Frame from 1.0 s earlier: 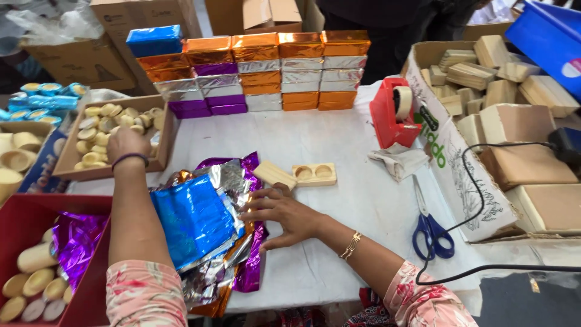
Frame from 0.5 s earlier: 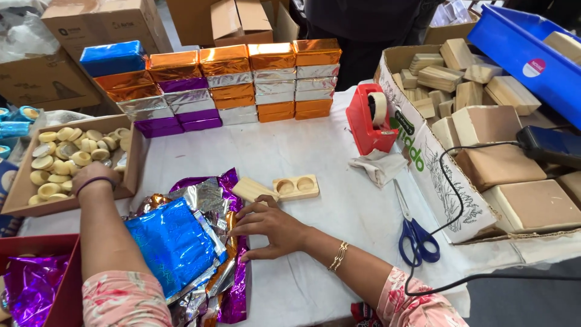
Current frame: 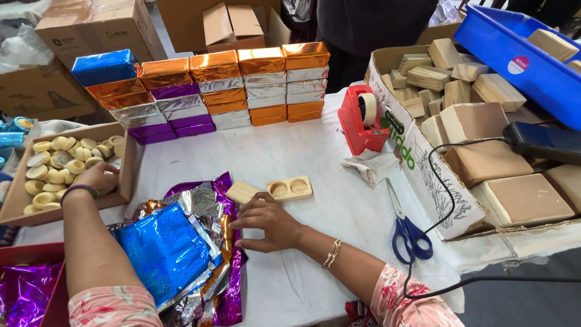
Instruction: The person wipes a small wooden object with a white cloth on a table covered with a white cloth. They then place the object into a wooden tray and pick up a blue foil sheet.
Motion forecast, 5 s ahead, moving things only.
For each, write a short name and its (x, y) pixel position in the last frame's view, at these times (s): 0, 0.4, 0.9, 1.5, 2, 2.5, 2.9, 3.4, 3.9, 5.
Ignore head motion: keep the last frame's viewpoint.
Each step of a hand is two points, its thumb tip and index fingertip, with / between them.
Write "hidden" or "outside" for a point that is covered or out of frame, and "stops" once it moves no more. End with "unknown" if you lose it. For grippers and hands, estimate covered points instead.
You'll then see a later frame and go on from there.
flat wooden lid: (245, 193) (245, 193) (245, 193) (245, 193) (245, 193) (245, 193) (252, 196) (260, 199) (270, 186) (285, 191)
small round wooden cup: hidden hidden hidden (200, 149) (293, 185) (297, 189) (297, 189) (297, 189) (297, 189) hidden
left hand: (120, 179)/(120, 173) (114, 165)/(109, 166) (112, 181)/(101, 180) (197, 147)/(200, 143) (282, 187)/(283, 171) (280, 194)/(286, 172) (274, 206)/(269, 177) (269, 211)/(252, 175) (276, 210)/(265, 156) (169, 258)/(144, 237)
right hand: (236, 247)/(229, 228) (238, 236)/(234, 220) (240, 231)/(239, 219) (278, 171)/(276, 167) (290, 181)/(288, 176) (290, 180)/(289, 173) (292, 203)/(287, 180) (292, 204)/(287, 181) (292, 205)/(287, 157) (291, 202)/(284, 178)

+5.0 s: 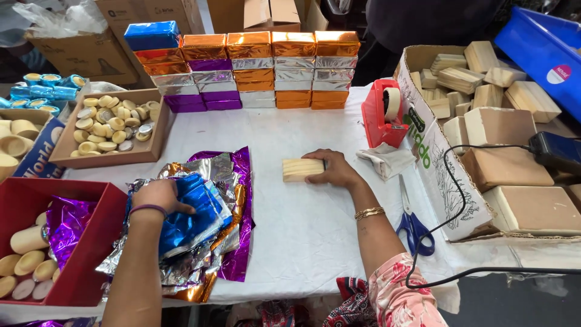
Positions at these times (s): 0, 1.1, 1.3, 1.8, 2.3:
wooden block with two round holes: (303, 175) (304, 174) (304, 175) (311, 153) (326, 136)
flat wooden lid: (303, 166) (303, 166) (303, 166) (313, 147) (330, 131)
blue foil sheet: (184, 212) (140, 208) (106, 194) (232, 140) (281, 126)
left hand: (191, 218)/(171, 197) (108, 182)/(105, 191) (78, 171)/(66, 182) (246, 125)/(230, 112) (276, 137)/(261, 121)
right hand: (308, 182)/(304, 160) (308, 182)/(304, 159) (307, 182)/(304, 160) (312, 161)/(317, 143) (323, 142)/(336, 130)

